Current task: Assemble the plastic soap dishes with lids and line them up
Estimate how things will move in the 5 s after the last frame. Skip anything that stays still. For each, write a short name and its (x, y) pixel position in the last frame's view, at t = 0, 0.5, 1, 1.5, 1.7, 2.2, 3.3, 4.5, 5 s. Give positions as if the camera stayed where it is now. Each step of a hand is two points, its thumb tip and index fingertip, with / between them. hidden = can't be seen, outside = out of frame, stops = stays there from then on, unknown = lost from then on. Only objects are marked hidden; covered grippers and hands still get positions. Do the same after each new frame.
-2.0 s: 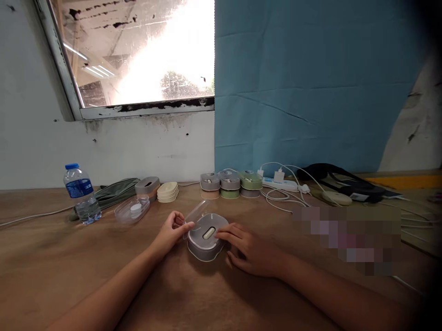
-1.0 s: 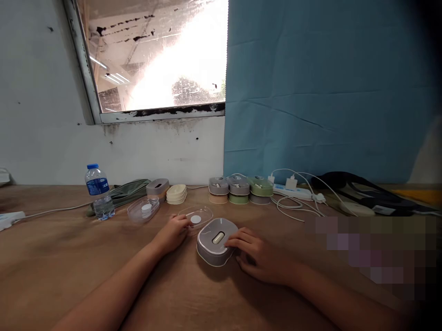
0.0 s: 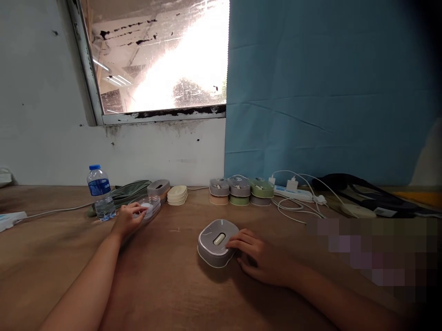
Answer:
gray slotted soap dish shell: (218, 242) (217, 241) (219, 241) (215, 233) (216, 234) (212, 226) (169, 211) stops
cream soap dish base: hidden hidden hidden hidden hidden (218, 251) (217, 250) (191, 187) (181, 189)
left hand: (146, 212)/(149, 211) (148, 210)/(150, 209) (203, 256)/(211, 234) (210, 255)/(217, 238) (211, 254)/(218, 238) (205, 237)/(210, 223) (171, 222)/(175, 215) (191, 198)/(193, 198) (179, 194)/(181, 194)
right hand: (245, 259)/(225, 249) (245, 259)/(226, 249) (244, 259)/(225, 249) (244, 259)/(226, 246) (244, 257)/(228, 247) (243, 261)/(230, 257) (243, 263)/(229, 261) (240, 272)/(232, 273) (240, 271)/(233, 273)

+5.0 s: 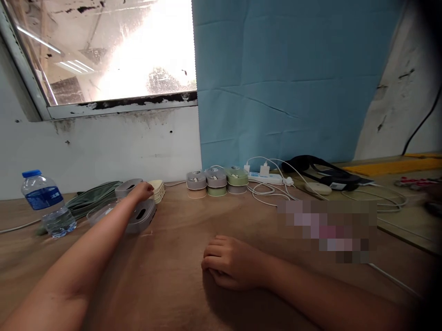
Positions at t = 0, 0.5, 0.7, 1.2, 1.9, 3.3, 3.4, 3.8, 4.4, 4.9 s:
clear plastic lid: (196, 177) (196, 177) (198, 177) (190, 204) (186, 237) (107, 205) (109, 205) (109, 208) (105, 213) (105, 213)
gray slotted soap dish shell: (196, 183) (196, 183) (198, 182) (192, 210) (188, 251) (192, 250) (191, 250) (191, 251) (192, 242) (189, 239)
left hand: (152, 193)/(155, 193) (193, 186)/(187, 172) (203, 190)/(198, 175) (189, 222)/(183, 206) (177, 238)/(175, 229) (115, 207)/(117, 206) (114, 209)/(117, 209) (116, 210)/(117, 208) (190, 272)/(198, 253) (186, 244)/(189, 237)
right hand: (213, 269)/(206, 272) (214, 270)/(206, 272) (214, 269)/(205, 272) (214, 267)/(205, 270) (214, 264)/(200, 266) (214, 265)/(202, 267) (214, 265)/(202, 267) (214, 264)/(202, 267) (212, 257)/(204, 260) (211, 248)/(201, 250)

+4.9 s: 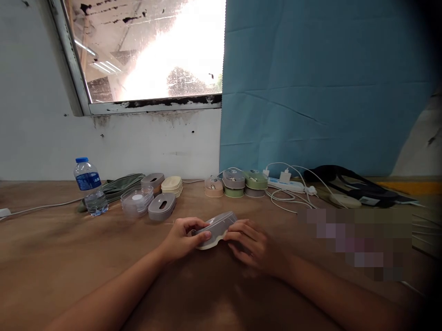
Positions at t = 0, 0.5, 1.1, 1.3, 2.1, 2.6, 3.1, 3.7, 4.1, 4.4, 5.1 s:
gray slotted soap dish shell: (216, 229) (171, 193) (163, 199) (163, 199) (162, 203) stops
cream soap dish base: (213, 244) (215, 242) (215, 242) (215, 242) (219, 237) (179, 172) (178, 180) (171, 181) stops
clear plastic lid: (213, 183) (213, 183) (213, 183) (213, 183) (213, 183) (213, 183) (213, 183) (216, 202) (214, 225) (205, 216) (197, 214)
pink slotted soap dish shell: (213, 189) (213, 189) (213, 189) (213, 189) (213, 189) (213, 189) (213, 189) (218, 209) (214, 234) (213, 238) (214, 240)
left hand: (212, 233)/(213, 229) (180, 206)/(180, 200) (170, 206)/(171, 203) (169, 206)/(170, 202) (213, 264)/(221, 253) (183, 181)/(183, 179) (187, 181)/(183, 176) (217, 218)/(212, 196) (215, 245)/(211, 219) (205, 220)/(201, 215) (197, 221)/(196, 209)
right hand: (234, 240)/(226, 240) (232, 248)/(232, 255) (232, 249)/(233, 256) (232, 250)/(232, 256) (233, 246)/(230, 252) (235, 251)/(230, 254) (234, 254)/(229, 256) (234, 252)/(228, 254) (235, 256)/(223, 254) (235, 258)/(221, 256) (237, 259)/(220, 251)

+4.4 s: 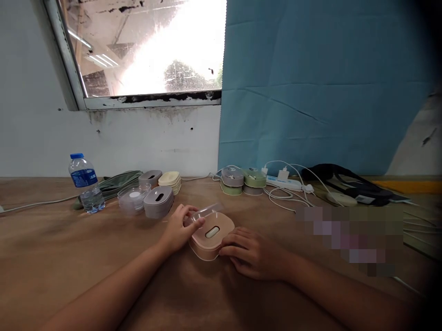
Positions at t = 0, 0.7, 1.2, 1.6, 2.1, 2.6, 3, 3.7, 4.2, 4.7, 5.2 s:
clear plastic lid: (203, 213) (195, 211) (198, 207) (195, 206) (184, 205) stops
pink slotted soap dish shell: (211, 235) (213, 238) (213, 238) (214, 237) (214, 238) (213, 235) (215, 226) (204, 179) (194, 183) (190, 185) (189, 186)
cream soap dish base: hidden hidden hidden hidden hidden hidden hidden (223, 231) (225, 225) (208, 193) (206, 187)
left hand: (203, 218)/(199, 213) (195, 219)/(194, 207) (194, 222)/(201, 222) (196, 219)/(198, 218) (189, 216)/(190, 216) (201, 234)/(205, 221) (213, 245)/(219, 230) (205, 189)/(204, 181) (197, 191)/(196, 191) (195, 191)/(194, 184) (185, 221)/(193, 216)
right hand: (233, 256)/(219, 254) (235, 256)/(218, 249) (235, 256)/(218, 248) (235, 255)/(219, 248) (235, 255)/(219, 249) (235, 252)/(220, 246) (236, 246)/(226, 237) (233, 241)/(224, 241) (233, 249)/(236, 240) (207, 202)/(207, 198) (204, 194)/(205, 189)

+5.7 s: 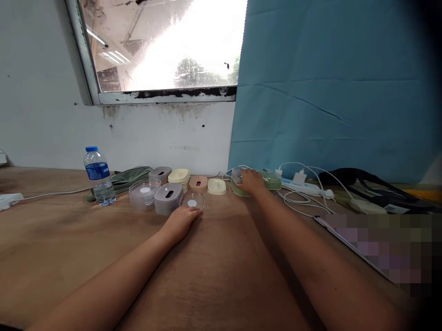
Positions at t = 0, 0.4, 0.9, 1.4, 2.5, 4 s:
clear plastic lid: (240, 174) (239, 169) (234, 234) (239, 237) (261, 211) (194, 200)
gray slotted soap dish shell: (239, 179) (239, 175) (236, 247) (243, 249) (250, 236) (246, 236)
left hand: (197, 217)/(206, 215) (197, 215)/(207, 207) (214, 228)/(220, 206) (226, 248)/(231, 227) (220, 238)/(231, 219) (207, 223)/(214, 210)
right hand: (236, 182)/(241, 172) (240, 181)/(238, 166) (252, 268)/(235, 232) (254, 264)/(249, 244) (277, 206)/(275, 200) (260, 247)/(248, 227)

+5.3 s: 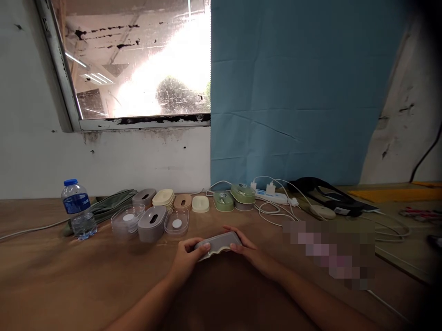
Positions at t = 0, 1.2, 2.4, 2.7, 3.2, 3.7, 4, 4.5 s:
gray slotted soap dish shell: (218, 244) (210, 234) (177, 202) (157, 206) (153, 213) stops
cream soap dish base: (217, 253) (213, 268) stops
left hand: (211, 243)/(212, 246) (203, 243)/(204, 239) (176, 226)/(182, 212) (156, 224)/(163, 212) (153, 228)/(160, 216) stops
right hand: (232, 242)/(224, 226) (229, 268)/(219, 235) (229, 270)/(219, 253) (229, 270)/(220, 257) (230, 269)/(221, 259) stops

